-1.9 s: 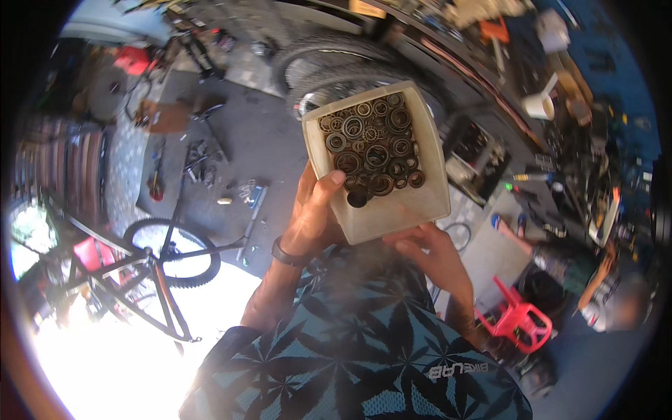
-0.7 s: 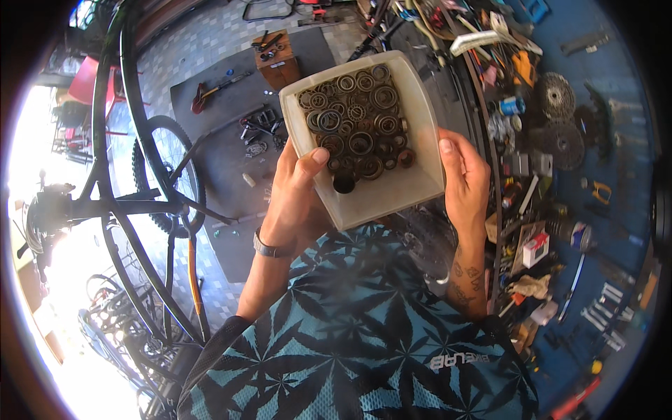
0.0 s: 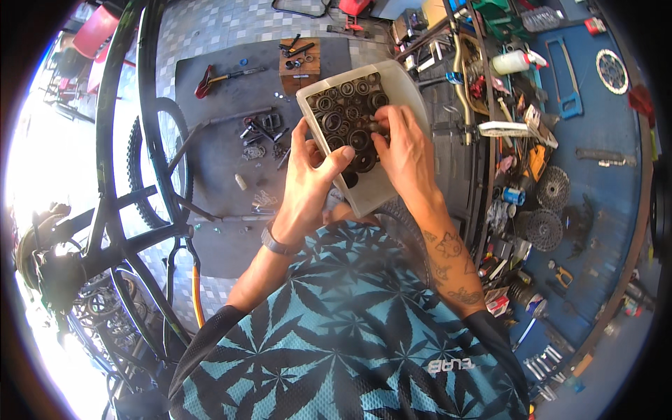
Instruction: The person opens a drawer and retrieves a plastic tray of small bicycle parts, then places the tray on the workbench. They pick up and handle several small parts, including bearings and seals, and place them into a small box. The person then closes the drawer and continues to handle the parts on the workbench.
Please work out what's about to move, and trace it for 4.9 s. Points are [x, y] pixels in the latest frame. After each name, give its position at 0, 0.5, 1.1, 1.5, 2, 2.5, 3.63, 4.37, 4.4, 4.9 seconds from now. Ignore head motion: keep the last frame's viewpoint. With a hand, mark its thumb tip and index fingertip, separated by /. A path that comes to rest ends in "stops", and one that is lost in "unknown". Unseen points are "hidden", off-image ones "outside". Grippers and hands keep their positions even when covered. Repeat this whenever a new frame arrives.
white plastic tray of bearings: [362, 134] [319, 91] [305, 45] [291, 42] [267, 67] [259, 90] [253, 98] [258, 109] stops
metal headset bearing: [376, 126] [352, 86] [355, 26] [342, 8] outside hidden outside outside stops
left hand: [351, 150]/[314, 118] [299, 105]/[277, 94] [290, 54]/[263, 64] [275, 52]/[252, 67] [255, 86]/[236, 99] [249, 110]/[235, 125] [240, 134]/[239, 124] [240, 146]/[243, 134] [239, 145]/[242, 133] [243, 141]/[243, 133]
right hand: [379, 133]/[383, 116] [354, 83]/[357, 76] [346, 20]/[344, 16] [324, 6]/[323, 9] outside outside outside outside outside outside

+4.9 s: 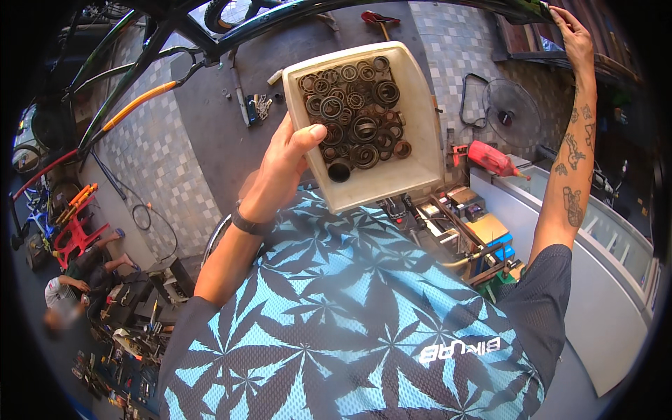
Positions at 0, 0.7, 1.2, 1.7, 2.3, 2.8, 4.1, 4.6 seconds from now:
white plastic tray of bearings: [362, 125] [358, 126] [359, 129] [358, 133] [361, 138] [368, 142] [376, 146] [391, 217]
metal headset bearing: [546, 7] [550, 17] [551, 20] [551, 17] [550, 13] [506, 51] hidden hidden
left hand: [319, 128]/[328, 106] [314, 130]/[323, 108] [315, 135]/[324, 114] [317, 137]/[324, 116] [321, 142]/[329, 118] [332, 144]/[335, 121] [346, 148]/[347, 128] [390, 206]/[397, 192]
right hand: [549, 11]/[551, 12] [554, 17]/[550, 14] [554, 16]/[552, 14] [557, 16]/[554, 13] [557, 17]/[557, 14] [502, 74]/[504, 59] [439, 147]/[423, 120] [363, 245]/[376, 229]

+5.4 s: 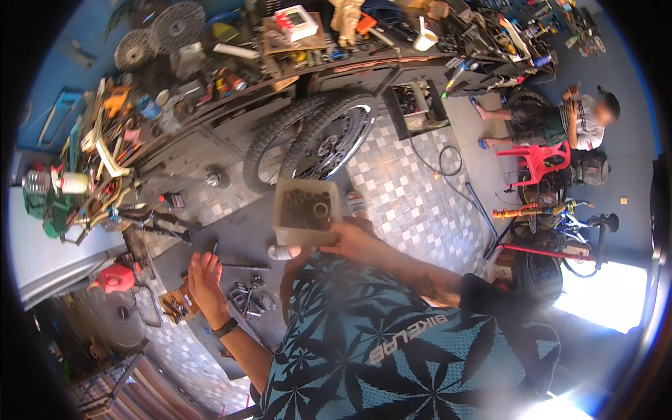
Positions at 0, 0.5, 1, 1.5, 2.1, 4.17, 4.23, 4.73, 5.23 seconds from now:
white plastic tray of bearings: [307, 212] [412, 162] [455, 168] [446, 167] [413, 129] hidden hidden hidden hidden
metal headset bearing: [320, 210] [423, 164] hidden hidden hidden hidden hidden hidden hidden
left hand: [192, 263]/[196, 253] [379, 176]/[377, 181] [403, 126]/[406, 133] [384, 101]/[387, 101] [391, 121]/[392, 139] [358, 256]/[356, 254] [358, 264]/[356, 262] [313, 275]/[312, 270] [326, 310]/[327, 308]
right hand: [327, 236]/[319, 224] [417, 197]/[414, 177] [450, 188]/[456, 183] [451, 180]/[447, 186] [431, 140]/[429, 133] [440, 138]/[439, 139] [432, 138]/[431, 139] [353, 169]/[354, 169] [220, 169]/[219, 163]

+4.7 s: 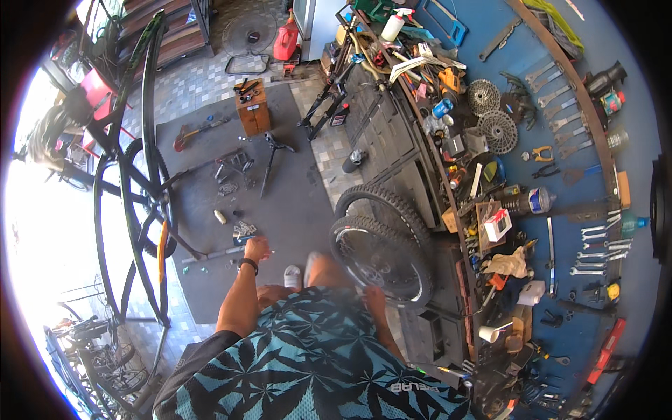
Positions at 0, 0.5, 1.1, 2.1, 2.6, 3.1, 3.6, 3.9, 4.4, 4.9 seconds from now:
left hand: [264, 240]/[268, 240] [224, 247]/[227, 249] [203, 221]/[202, 226] [289, 134]/[290, 139] [423, 127]/[429, 130] [339, 136]/[342, 140] [284, 151]/[284, 153] [277, 157]/[276, 161] [272, 164]/[269, 168] [262, 162]/[262, 165]
right hand: [365, 287]/[364, 288] [374, 165]/[378, 166] [369, 148]/[369, 147] [428, 154]/[431, 158] [414, 151]/[426, 153] [408, 167]/[415, 167] [422, 181]/[429, 180] [425, 185]/[435, 184] [429, 190]/[440, 189] [428, 186]/[433, 187]

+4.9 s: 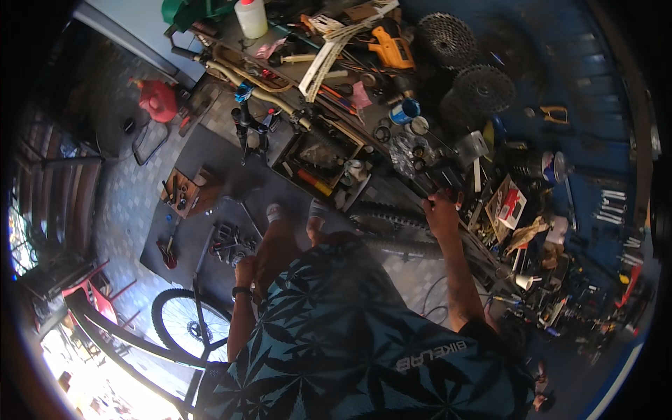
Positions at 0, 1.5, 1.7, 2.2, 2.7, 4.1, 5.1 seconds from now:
black headset ring: [419, 165] [411, 165] [410, 164] [411, 166] [411, 172] [408, 187] [401, 194]
black headset ring: [418, 152] [418, 152] [418, 152] [418, 152] [416, 152] [402, 183] [399, 193]
left hand: [253, 259]/[254, 257] [383, 131]/[383, 127] [384, 132]/[384, 127] [386, 133]/[385, 129] [411, 154]/[410, 145] [392, 183]/[390, 169] [391, 192]/[390, 184]
right hand: [424, 202]/[429, 196] [395, 172]/[406, 168] [396, 168]/[405, 167] [406, 168]/[405, 170] [400, 178]/[406, 176] [415, 187]/[407, 183] [388, 203]/[406, 185]

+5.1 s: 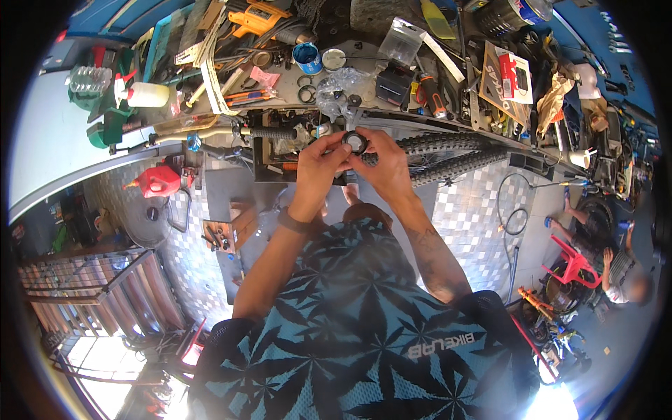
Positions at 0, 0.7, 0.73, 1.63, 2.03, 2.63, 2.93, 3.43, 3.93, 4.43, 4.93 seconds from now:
black headset ring: [355, 142] [362, 140] [361, 140] [334, 91] [345, 89] [332, 91] [332, 92] [334, 95] [339, 101] [332, 97] [356, 103]
black headset ring: [355, 142] [366, 143] [365, 143] [338, 94] [349, 92] [335, 94] [335, 94] [337, 97] [343, 103] [335, 100] [359, 106]
crumpled clear plastic bag: [339, 92] [348, 87] [349, 88] [318, 92] [330, 95] [321, 91] [322, 94] [331, 93] [337, 98] [333, 96] [335, 103]
left hand: [346, 146]/[347, 135] [340, 93]/[329, 84] [341, 95]/[331, 87] [304, 92]/[299, 87] [327, 116]/[325, 105] [318, 108]/[312, 108] [308, 99]/[302, 90] [301, 102]/[299, 95] [311, 111]/[324, 120] [306, 103]/[310, 94] [326, 99]/[326, 93]
right hand: [352, 157]/[359, 128] [353, 147]/[370, 127] [352, 148]/[369, 127] [330, 99]/[340, 79] [338, 100]/[349, 78] [330, 101]/[335, 78] [334, 105]/[335, 80] [335, 110]/[335, 88] [337, 112]/[340, 91] [329, 107]/[334, 85] [344, 116]/[356, 90]

